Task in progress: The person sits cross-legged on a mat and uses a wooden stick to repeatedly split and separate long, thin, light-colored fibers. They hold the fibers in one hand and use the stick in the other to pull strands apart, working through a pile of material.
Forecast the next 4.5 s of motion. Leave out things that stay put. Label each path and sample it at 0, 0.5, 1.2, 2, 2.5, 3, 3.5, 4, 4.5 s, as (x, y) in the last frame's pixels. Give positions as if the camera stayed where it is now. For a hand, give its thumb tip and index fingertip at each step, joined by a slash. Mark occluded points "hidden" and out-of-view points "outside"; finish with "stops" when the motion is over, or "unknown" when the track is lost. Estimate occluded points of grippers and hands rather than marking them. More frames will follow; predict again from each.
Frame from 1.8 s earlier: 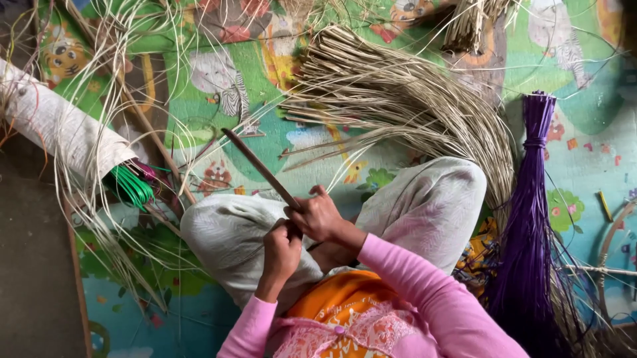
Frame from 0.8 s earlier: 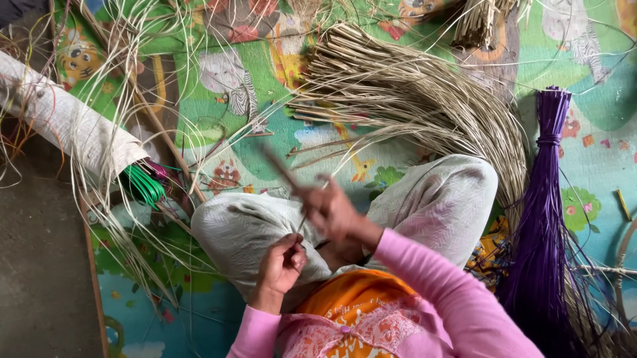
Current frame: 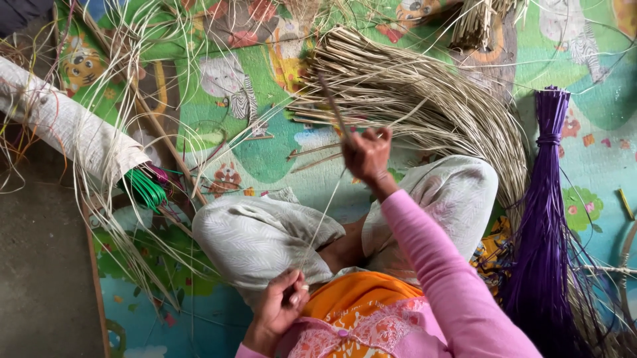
flat wooden stick: (333, 107) (257, 188) (318, 117) (265, 161) (315, 110) (364, 81) (279, 198) (367, 85) (257, 176)
thin pale fiber strands: (324, 217) (297, 237) (300, 242) (302, 210) (329, 205) (301, 203) (302, 234) (305, 220) (293, 231)
left hand: (297, 273)/(299, 278) (298, 245)/(299, 246) (265, 303)/(266, 313) (305, 219)/(306, 220) (319, 226)/(323, 234) (288, 225)/(293, 232) (299, 229)/(298, 234) (289, 244)/(291, 248) (296, 242)/(297, 251)
right hand: (347, 136)/(352, 150) (285, 228)/(298, 236) (334, 151)/(338, 161) (300, 195)/(308, 193) (333, 148)/(342, 149) (366, 126)/(360, 139) (293, 208)/(298, 210) (336, 129)/(338, 128) (292, 219)/(296, 216)

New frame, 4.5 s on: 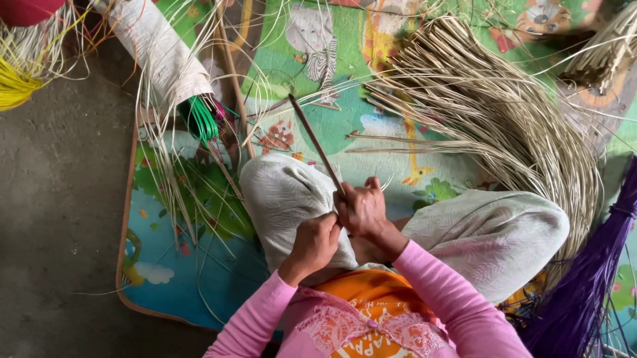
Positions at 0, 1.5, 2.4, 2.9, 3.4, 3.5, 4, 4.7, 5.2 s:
flat wooden stick: (317, 147) (411, 113) (469, 124) (433, 122) (423, 118) (411, 120) (432, 132) (429, 124) (480, 141)
thin pale fiber strands: (336, 214) (344, 128) (365, 164) (355, 168) (348, 173) (349, 166) (331, 196) (366, 161) (367, 151)
left hand: (337, 225)/(334, 234) (323, 150)/(316, 155) (340, 173)/(342, 175) (344, 171)/(342, 172) (360, 181)/(350, 161) (354, 168)/(351, 171) (69, 284)/(62, 280) (358, 170)/(354, 171) (354, 163)/(346, 170)
right hand: (338, 201)/(343, 199) (359, 166)/(360, 161) (391, 153)/(394, 155) (367, 161)/(368, 160) (360, 163)/(361, 173) (356, 166)/(359, 176) (379, 159)/(380, 161) (377, 156)/(378, 158) (415, 164)/(394, 173)

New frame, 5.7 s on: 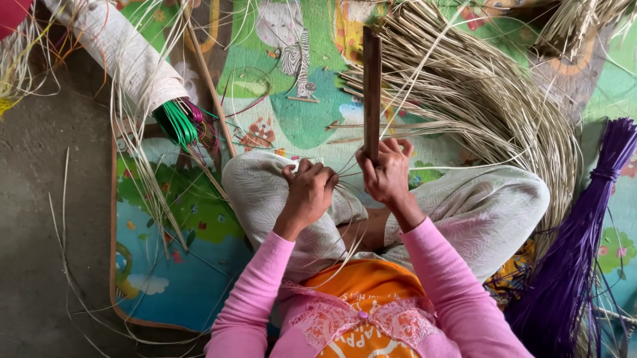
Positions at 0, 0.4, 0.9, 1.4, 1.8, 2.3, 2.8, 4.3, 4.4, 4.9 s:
flat wooden stick: (371, 96) (316, 124) (303, 130) (370, 78) (358, 110) (306, 124) (411, 74) (372, 97) (371, 99) (338, 114)
thin pale fiber strands: (348, 167) (338, 173) (334, 175) (354, 178) (346, 176) (337, 187) (364, 188) (371, 166) (369, 170) (351, 176)
left hand: (339, 178)/(332, 179) (342, 180)/(335, 182) (330, 197)/(331, 195) (335, 208)/(331, 215) (325, 200)/(321, 207) (332, 199)/(331, 205) (336, 222)/(332, 231) (362, 180)/(373, 161) (362, 181)/(368, 182) (349, 187)/(347, 192)
right hand: (357, 151)/(367, 170) (339, 168)/(349, 177) (329, 171)/(340, 178) (375, 129)/(377, 139) (358, 144)/(355, 159) (330, 170)/(337, 172) (404, 122)/(407, 131) (375, 154)/(384, 164) (376, 155)/(384, 167) (354, 164)/(363, 172)

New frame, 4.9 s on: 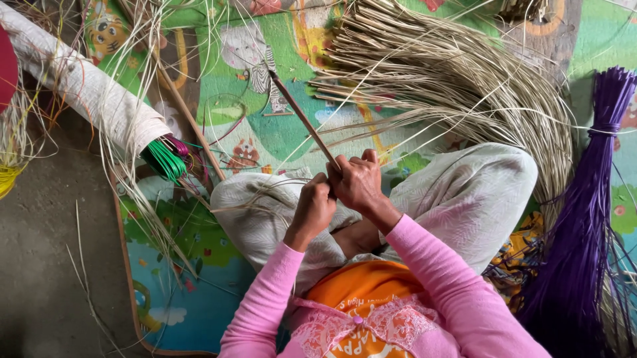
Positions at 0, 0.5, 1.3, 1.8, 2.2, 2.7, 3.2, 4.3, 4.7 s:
flat wooden stick: (305, 121) (383, 55) (298, 110) (331, 98) (269, 224) (390, 52) (256, 163) (293, 122) (277, 134)
thin pale fiber strands: (331, 179) (352, 186) (324, 202) (312, 190) (302, 209) (338, 191) (297, 212) (320, 189) (312, 192)
left hand: (332, 190)/(332, 196) (325, 228)/(326, 237) (318, 220)/(318, 230) (299, 214)/(305, 221) (302, 220)/(301, 226) (304, 247)/(301, 252) (302, 225)/(306, 217) (274, 204)/(274, 183) (320, 214)/(321, 211)
right hand: (330, 167)/(341, 173) (388, 108)/(392, 117) (321, 156)/(329, 157) (340, 149)/(343, 154) (295, 225)/(294, 209) (387, 96)/(388, 113) (294, 207)/(304, 216) (320, 166)/(326, 170) (313, 186)/(319, 183)

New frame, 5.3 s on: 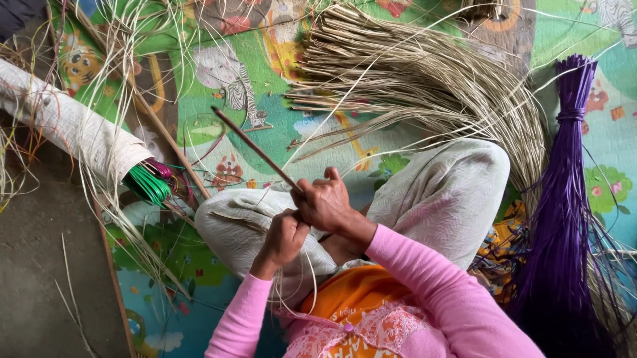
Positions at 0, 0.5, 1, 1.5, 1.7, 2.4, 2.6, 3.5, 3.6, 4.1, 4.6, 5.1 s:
flat wooden stick: (258, 151) (337, 73) (248, 180) (287, 123) (331, 81) (265, 184) (308, 119) (235, 186) (233, 192) (274, 124) (294, 112) (267, 150)
thin pale fiber strands: (301, 214) (330, 214) (292, 239) (315, 222) (326, 217) (292, 230) (291, 223) (284, 238) (282, 239) (301, 232) (306, 201) (302, 208)
left hand: (306, 222)/(302, 234) (307, 273)/(290, 289) (297, 244)/(287, 256) (305, 262)/(291, 279) (301, 278)/(287, 295) (289, 243)/(282, 263) (296, 251)/(283, 270) (298, 247)/(293, 258) (295, 250)/(288, 265) (288, 275)/(272, 292) (171, 305)/(167, 305) (301, 218)/(301, 227)
right hand: (297, 198)/(303, 195) (348, 121)/(358, 136) (287, 222)/(297, 223) (315, 158)/(323, 170) (347, 126)/(353, 140) (295, 211)/(291, 212) (316, 156)/(317, 166) (275, 226)/(289, 230) (277, 229)/(293, 231) (305, 159)/(313, 168) (320, 151)/(328, 164) (302, 197)/(312, 197)

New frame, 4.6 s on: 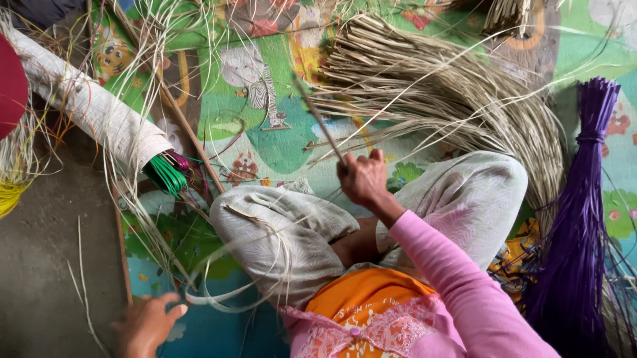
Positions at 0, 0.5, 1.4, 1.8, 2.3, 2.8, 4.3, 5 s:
flat wooden stick: (320, 121) (291, 156) (308, 131) (356, 87) (276, 174) (333, 106) (281, 153) (344, 102)
thin pale fiber strands: (323, 209) (320, 215) (336, 217) (334, 218) (311, 222) (337, 216) (309, 231) (304, 235)
left hand: (183, 300)/(178, 300) (318, 225)/(318, 234) (329, 236)/(329, 242) (311, 254)/(311, 260) (315, 231)/(315, 237) (324, 249)/(323, 258) (304, 242)/(304, 248) (255, 298)/(254, 309)
right hand: (342, 160)/(348, 174) (321, 205)/(331, 205) (334, 165)/(344, 174) (368, 136)/(370, 143) (309, 219)/(319, 217) (352, 155)/(357, 160) (310, 212)/(304, 217) (355, 145)/(357, 156)

